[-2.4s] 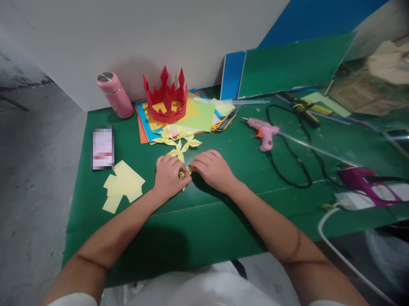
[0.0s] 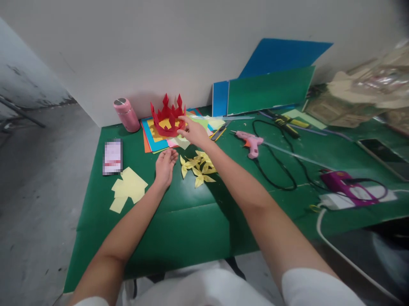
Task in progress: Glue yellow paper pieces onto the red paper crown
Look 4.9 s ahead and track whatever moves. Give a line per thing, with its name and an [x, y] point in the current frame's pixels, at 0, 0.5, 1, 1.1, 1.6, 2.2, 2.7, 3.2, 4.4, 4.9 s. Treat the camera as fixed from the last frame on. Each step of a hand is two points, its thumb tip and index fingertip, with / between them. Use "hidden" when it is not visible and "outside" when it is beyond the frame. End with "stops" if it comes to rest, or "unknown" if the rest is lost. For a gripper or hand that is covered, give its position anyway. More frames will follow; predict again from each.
red paper crown: [168, 119] [168, 136] [176, 140] stops
pink hot glue gun: [251, 141] [251, 141] [251, 139] [250, 140] [229, 132] [211, 146] [212, 144] [216, 142] [218, 141] [212, 147]
left hand: [171, 148]/[172, 151] [176, 145]/[172, 145] [180, 150]/[175, 152] [179, 151]/[175, 152] [181, 150]/[177, 155] stops
right hand: [179, 131]/[178, 120] [182, 137]/[181, 134] [245, 150]/[251, 146] [249, 150]/[251, 147] [215, 144]/[227, 135] [208, 150]/[214, 147] [211, 150]/[212, 147] [214, 149]/[216, 146] [216, 147]/[218, 141] [212, 151]/[215, 147]

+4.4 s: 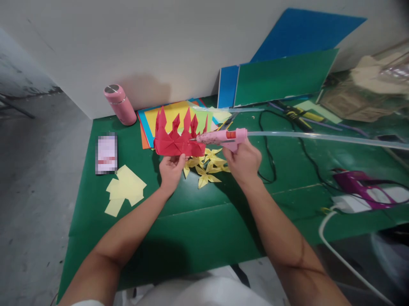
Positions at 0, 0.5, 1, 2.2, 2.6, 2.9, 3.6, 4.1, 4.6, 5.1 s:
pink hot glue gun: [226, 138] [219, 144] [217, 145] [222, 140] [230, 135] [251, 127] [238, 139] [243, 144] stops
yellow folded paper flower: [212, 156] [212, 156] [212, 156] [212, 156] [212, 156] [212, 156] [212, 156] [208, 156] [208, 155] [187, 147]
left hand: [188, 153]/[182, 154] [186, 152]/[181, 153] [185, 152]/[180, 152] [187, 153]/[182, 154] [185, 151]/[180, 153] [181, 149]/[175, 151] [180, 148]/[175, 151] [180, 149]/[177, 152] [181, 150]/[176, 151] [184, 152]/[179, 150]
right hand: [224, 145]/[225, 138] [218, 149]/[222, 145] [219, 147]/[219, 144] [223, 146]/[224, 148] [223, 141]/[232, 136] [252, 131]/[250, 135] [227, 144]/[226, 146] [216, 153]/[208, 153] [218, 153]/[213, 158] [198, 150]/[191, 150]

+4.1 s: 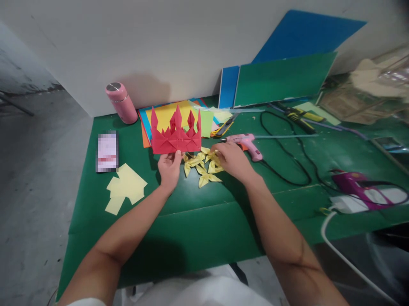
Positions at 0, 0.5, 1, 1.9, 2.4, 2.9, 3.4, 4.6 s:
yellow folded paper flower: [210, 155] [210, 154] [190, 145] [180, 144] [179, 144] [179, 145] [182, 150] [184, 152]
left hand: [182, 147]/[178, 150] [183, 148]/[177, 149] [185, 151]/[180, 148] [185, 151]/[180, 147] [186, 150]/[179, 146] [184, 150]/[179, 149] [187, 151]/[182, 150] [190, 153]/[185, 151]
right hand: [217, 153]/[210, 153] [219, 152]/[214, 157] [200, 149]/[193, 148] [187, 149]/[181, 146] [186, 150]/[180, 147] [185, 150]/[179, 148] [190, 144]/[185, 146] [190, 144]/[190, 147]

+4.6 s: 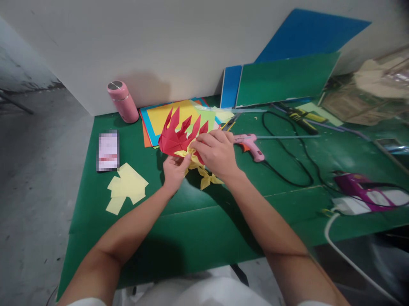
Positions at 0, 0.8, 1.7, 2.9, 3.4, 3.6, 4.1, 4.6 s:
left hand: [193, 153]/[187, 151] [193, 153]/[188, 158] [194, 153]/[188, 160] [195, 153]/[190, 152] [195, 154]/[191, 150] stops

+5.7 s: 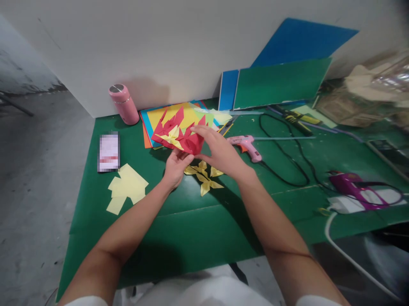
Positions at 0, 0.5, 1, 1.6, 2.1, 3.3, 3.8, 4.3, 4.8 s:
red paper crown: [180, 137] [173, 136] [176, 136] [181, 138] [182, 138] [185, 140] [184, 139] [185, 140] [188, 142]
pink hot glue gun: [245, 144] [245, 144] [244, 143] [224, 138] [224, 138] [234, 135] [228, 138] [233, 136] [237, 134]
yellow folded paper flower: [171, 139] [159, 141] [157, 141] [166, 143] [168, 143] [168, 139] [166, 139] [169, 138] [172, 139]
left hand: [194, 154]/[186, 144] [184, 146]/[179, 144] [186, 147]/[176, 143] [195, 152]/[184, 145] [195, 155]/[185, 147] [195, 155]/[185, 155] [193, 153]/[183, 154] [195, 155]/[184, 155] [197, 157]/[184, 158]
right hand: [195, 154]/[187, 129] [257, 138]/[250, 135] [251, 152]/[252, 148] [219, 148]/[228, 142] [220, 148]/[228, 140] [225, 145]/[239, 138] [224, 147]/[234, 138] [231, 144]/[239, 136] [230, 144]/[242, 137]

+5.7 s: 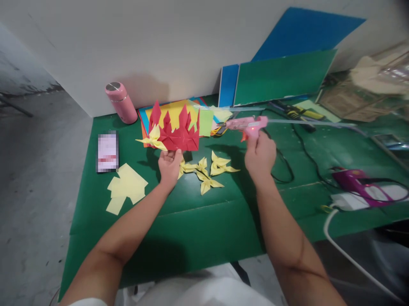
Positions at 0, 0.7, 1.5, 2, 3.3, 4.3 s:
pink hot glue gun: [249, 126] [239, 141] [240, 141] stops
yellow folded paper flower: [153, 139] [150, 139] [157, 137] [160, 137] stops
yellow folded paper flower: [219, 161] [219, 161] [204, 152] [185, 146] stops
right hand: [252, 136]/[248, 136] [235, 148]/[237, 143] [212, 143]/[207, 147] [191, 133]/[192, 144] [195, 140]/[190, 143] [193, 138]/[189, 141]

